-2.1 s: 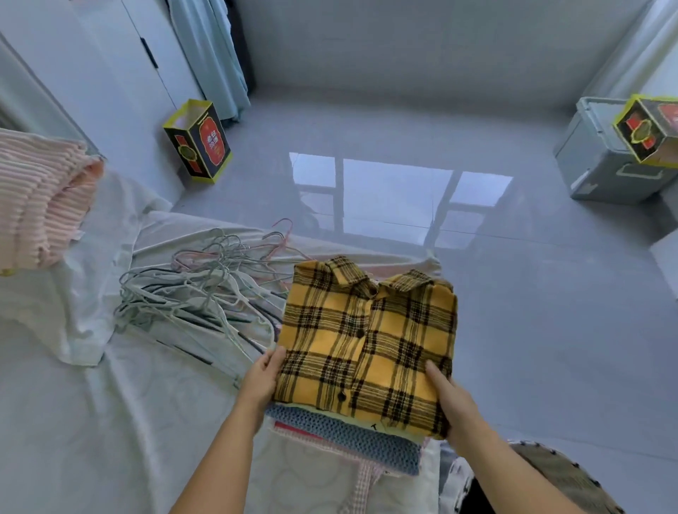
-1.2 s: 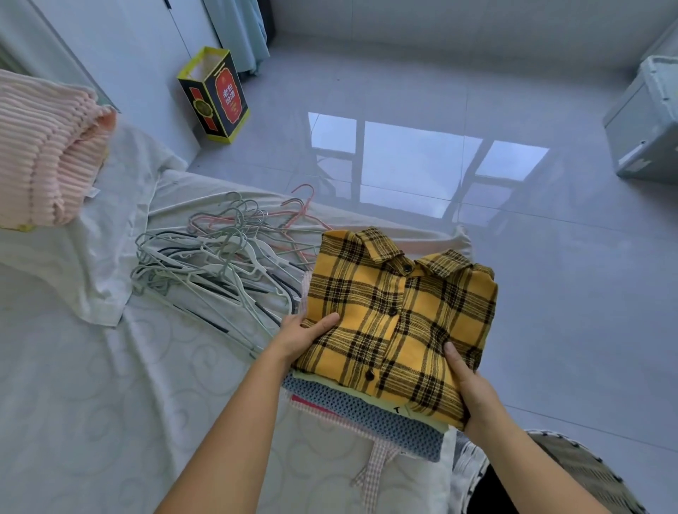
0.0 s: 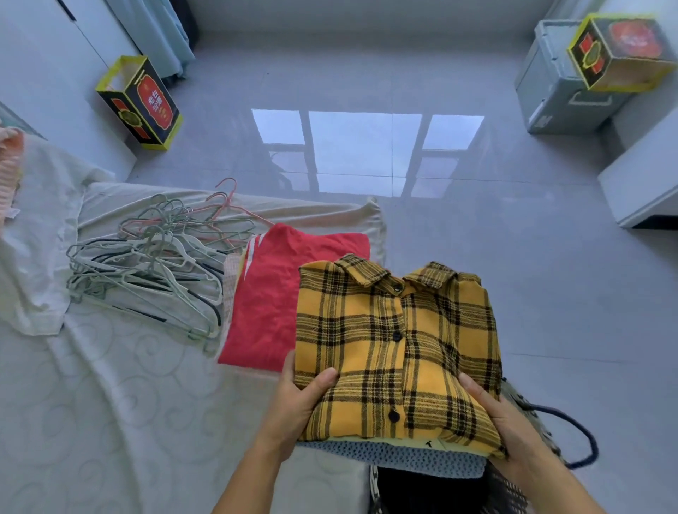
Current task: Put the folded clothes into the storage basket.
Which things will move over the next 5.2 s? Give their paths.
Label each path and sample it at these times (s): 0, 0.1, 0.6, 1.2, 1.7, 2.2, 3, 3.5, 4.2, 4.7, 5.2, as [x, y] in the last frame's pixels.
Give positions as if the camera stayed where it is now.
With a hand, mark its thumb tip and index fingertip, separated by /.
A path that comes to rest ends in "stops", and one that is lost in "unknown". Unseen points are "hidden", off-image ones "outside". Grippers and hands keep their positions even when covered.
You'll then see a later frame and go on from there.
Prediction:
folded clothes stack topped by yellow plaid shirt: [397, 358] [437, 389] [516, 513] [434, 450] [422, 445] [418, 448] [411, 452] stops
folded clothes stack topped by red garment: [275, 297] [275, 297] [275, 297] [275, 297] [275, 297] [275, 297] [275, 297] [311, 302] [308, 304] [303, 301] [298, 296]
left hand: [340, 371]/[317, 339] [386, 407]/[354, 369] outside/[426, 499] [398, 472]/[391, 457] [416, 463]/[389, 442] [438, 481]/[400, 442] [367, 364]/[351, 352] [275, 320]/[245, 315] [269, 319]/[251, 316] [259, 313]/[229, 324] [254, 312]/[256, 323]
right hand: [455, 378]/[445, 368] [503, 413]/[487, 398] outside/[568, 487] [470, 447]/[473, 440] [452, 456]/[463, 442] [444, 471]/[456, 443] [393, 360]/[387, 359] [328, 320]/[355, 316] [333, 318]/[344, 325] [324, 320]/[329, 326] [325, 305]/[323, 314]

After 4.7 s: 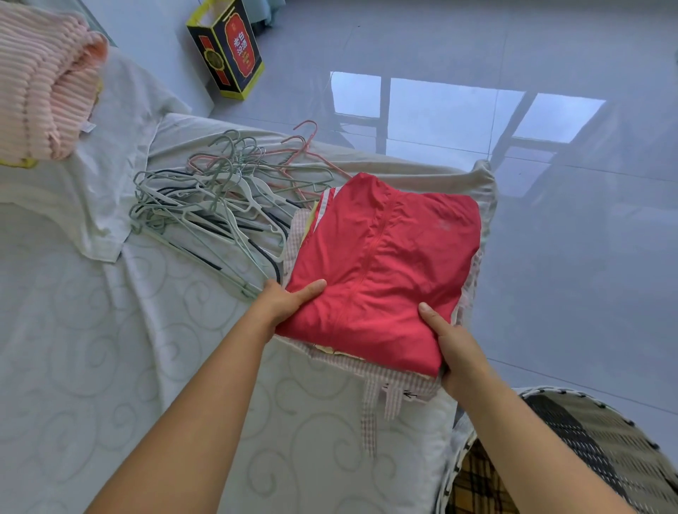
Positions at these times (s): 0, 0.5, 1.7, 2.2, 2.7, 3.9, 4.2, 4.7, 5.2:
folded clothes stack topped by red garment: [381, 276] [381, 267] [645, 452] outside outside [516, 493] [493, 495] [489, 490] [495, 508]
left hand: [329, 279]/[288, 286] [326, 276]/[323, 290] [579, 494]/[541, 444] outside outside [493, 483]/[459, 452] [488, 471]/[462, 442] outside/[491, 495] [555, 471]/[527, 422]
right hand: [414, 305]/[413, 314] [423, 284]/[411, 297] unknown

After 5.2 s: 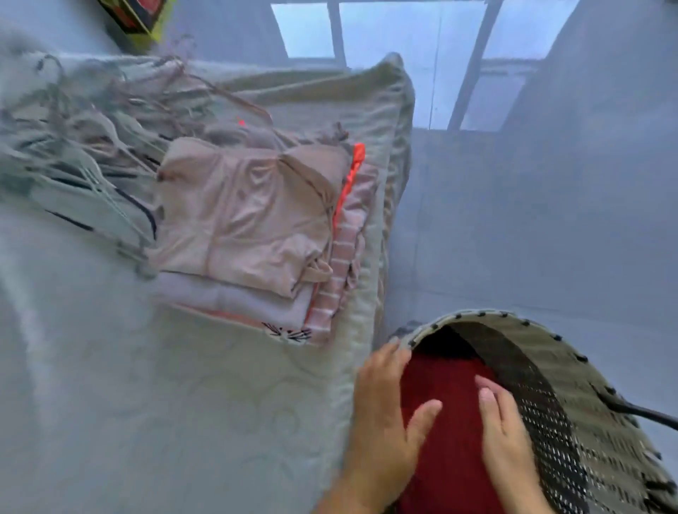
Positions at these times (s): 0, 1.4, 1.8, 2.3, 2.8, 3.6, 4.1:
folded clothes stack topped by pale pink garment: [260, 228] [282, 231] [277, 238] [326, 363] [486, 485] [434, 434] [434, 430]
left hand: [436, 395]/[412, 344] [169, 208]/[188, 229] [145, 221]/[206, 243] [259, 449]/[252, 409] outside [423, 464]/[360, 442] [440, 480]/[375, 430]
right hand: [472, 380]/[465, 372] [300, 233]/[310, 244] [296, 230]/[299, 248] [405, 378]/[392, 361] outside/[558, 476] [481, 441]/[502, 406] [486, 424]/[500, 397]

